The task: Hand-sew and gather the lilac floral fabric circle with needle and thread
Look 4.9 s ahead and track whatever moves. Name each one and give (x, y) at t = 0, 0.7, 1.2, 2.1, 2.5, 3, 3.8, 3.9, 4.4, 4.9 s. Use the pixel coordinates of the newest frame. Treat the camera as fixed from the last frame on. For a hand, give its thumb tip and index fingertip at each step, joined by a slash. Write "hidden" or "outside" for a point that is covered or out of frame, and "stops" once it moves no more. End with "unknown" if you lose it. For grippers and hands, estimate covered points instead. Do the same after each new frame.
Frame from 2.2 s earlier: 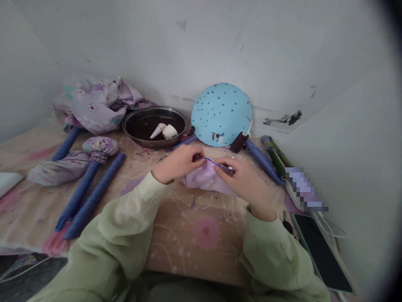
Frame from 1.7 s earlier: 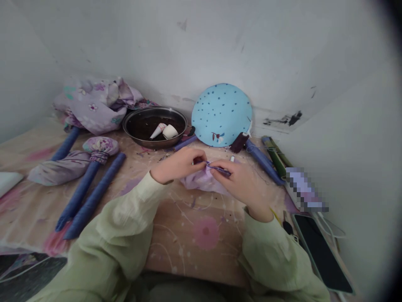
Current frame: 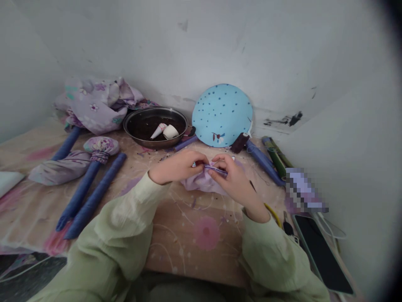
left hand: (203, 166)/(209, 169) (209, 171)/(208, 170) (205, 163)/(206, 165) (206, 166)/(207, 167) (204, 164)/(206, 165) stops
right hand: (210, 171)/(212, 164) (213, 171)/(212, 166) (218, 169)/(216, 168) (221, 164)/(220, 159) (214, 171)/(212, 169) (219, 169)/(216, 168) (213, 169)/(209, 167) stops

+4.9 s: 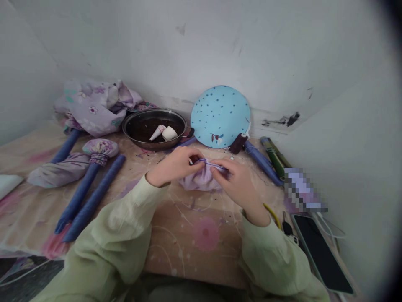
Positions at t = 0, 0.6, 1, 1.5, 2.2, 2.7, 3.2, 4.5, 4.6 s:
lilac floral fabric circle: (203, 177) (203, 178) (203, 178) (203, 178) (203, 180) (205, 180) (206, 180) (220, 208) (222, 210)
left hand: (204, 164)/(204, 164) (203, 165)/(206, 164) (202, 165)/(206, 163) (204, 165)/(207, 163) (207, 170)/(211, 164) (211, 168)/(212, 163) (211, 171)/(211, 164) (229, 179)/(222, 177) (230, 180)/(223, 178)
right hand: (213, 169)/(208, 166) (211, 169)/(206, 167) (211, 170)/(205, 166) (211, 167)/(209, 166) (211, 166)/(211, 165) (214, 166)/(211, 159) (214, 167)/(211, 164) (229, 176)/(225, 173) (228, 180)/(224, 175)

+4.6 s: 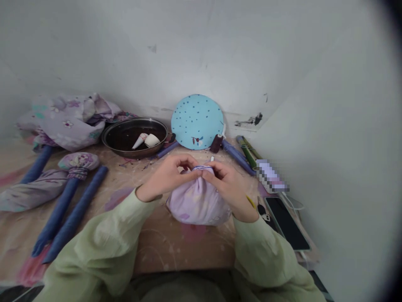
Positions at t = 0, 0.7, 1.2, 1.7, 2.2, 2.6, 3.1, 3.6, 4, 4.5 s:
lilac floral fabric circle: (199, 199) (171, 176) (169, 189) (168, 186) (167, 186) (167, 187) (171, 189) (174, 182) (171, 180) (172, 179)
sewing needle with thread: hidden hidden hidden hidden (227, 130) (256, 126) (286, 153) (206, 169) (192, 169) (185, 172)
left hand: (202, 173)/(198, 173) (181, 180)/(183, 178) (184, 193)/(188, 191) (184, 195)/(189, 193) (184, 194)/(188, 193) (184, 193)/(188, 191) (184, 186)/(186, 184) (176, 173)/(179, 170) (176, 171)/(178, 169) (180, 171)/(180, 168)
right hand: (201, 174)/(200, 171) (242, 163)/(242, 164) (230, 142)/(232, 139) (221, 136)/(223, 133) (223, 128)/(225, 126) (267, 111)/(267, 120) (310, 133)/(313, 137) (215, 147)/(217, 158) (194, 166)/(194, 171) (188, 175)/(190, 178)

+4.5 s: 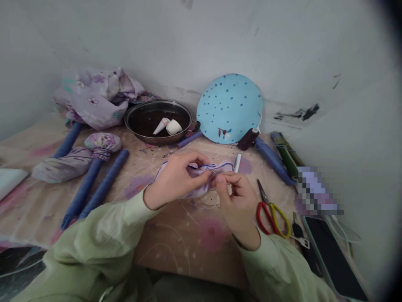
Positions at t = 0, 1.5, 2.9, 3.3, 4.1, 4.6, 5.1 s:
lilac floral fabric circle: (197, 180) (201, 177) (208, 175) (210, 177) (215, 178) (213, 179) (215, 183)
sewing needle with thread: (215, 174) (215, 175) (219, 175) (220, 179) (221, 183) stops
left hand: (209, 172)/(208, 168) (211, 174)/(208, 172) (217, 176)/(212, 172) (219, 178)/(214, 174) (221, 183)/(216, 178) (218, 180)/(215, 175) (219, 184)/(220, 184)
right hand: (219, 178)/(220, 183) (219, 179)/(220, 186) (222, 179)/(222, 183) (223, 183)/(222, 192) (225, 188)/(224, 192) (223, 188)/(221, 195) (223, 188)/(221, 196)

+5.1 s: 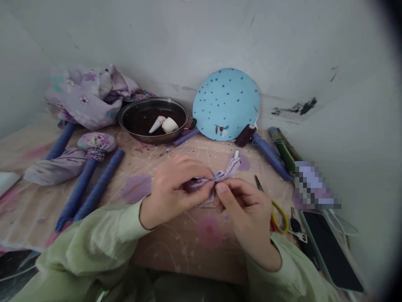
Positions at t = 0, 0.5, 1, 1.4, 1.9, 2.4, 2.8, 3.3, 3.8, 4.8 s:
lilac floral fabric circle: (210, 181) (211, 182) (210, 183) (206, 195) (206, 202) (208, 209) (208, 213) (210, 211) (231, 211) (236, 220)
sewing needle with thread: (215, 182) (216, 181) (214, 177) (223, 182) (247, 145) (276, 133) (283, 132) (242, 153) (285, 173) (302, 224)
left hand: (214, 183)/(214, 183) (215, 182)/(215, 181) (212, 179)/(215, 178) (220, 194)/(221, 194) (224, 208)/(225, 208) (219, 208)/(222, 209) (219, 212)/(222, 212) (215, 208)/(218, 206) (226, 188)/(224, 185) (256, 164)/(235, 164)
right hand: (218, 186)/(216, 194) (218, 184)/(216, 191) (219, 181)/(218, 186) (224, 183)/(222, 188) (254, 139)/(256, 146) (284, 126)/(288, 129) (290, 125)/(292, 129) (248, 148)/(248, 158) (291, 168)/(282, 185) (315, 221)/(301, 229)

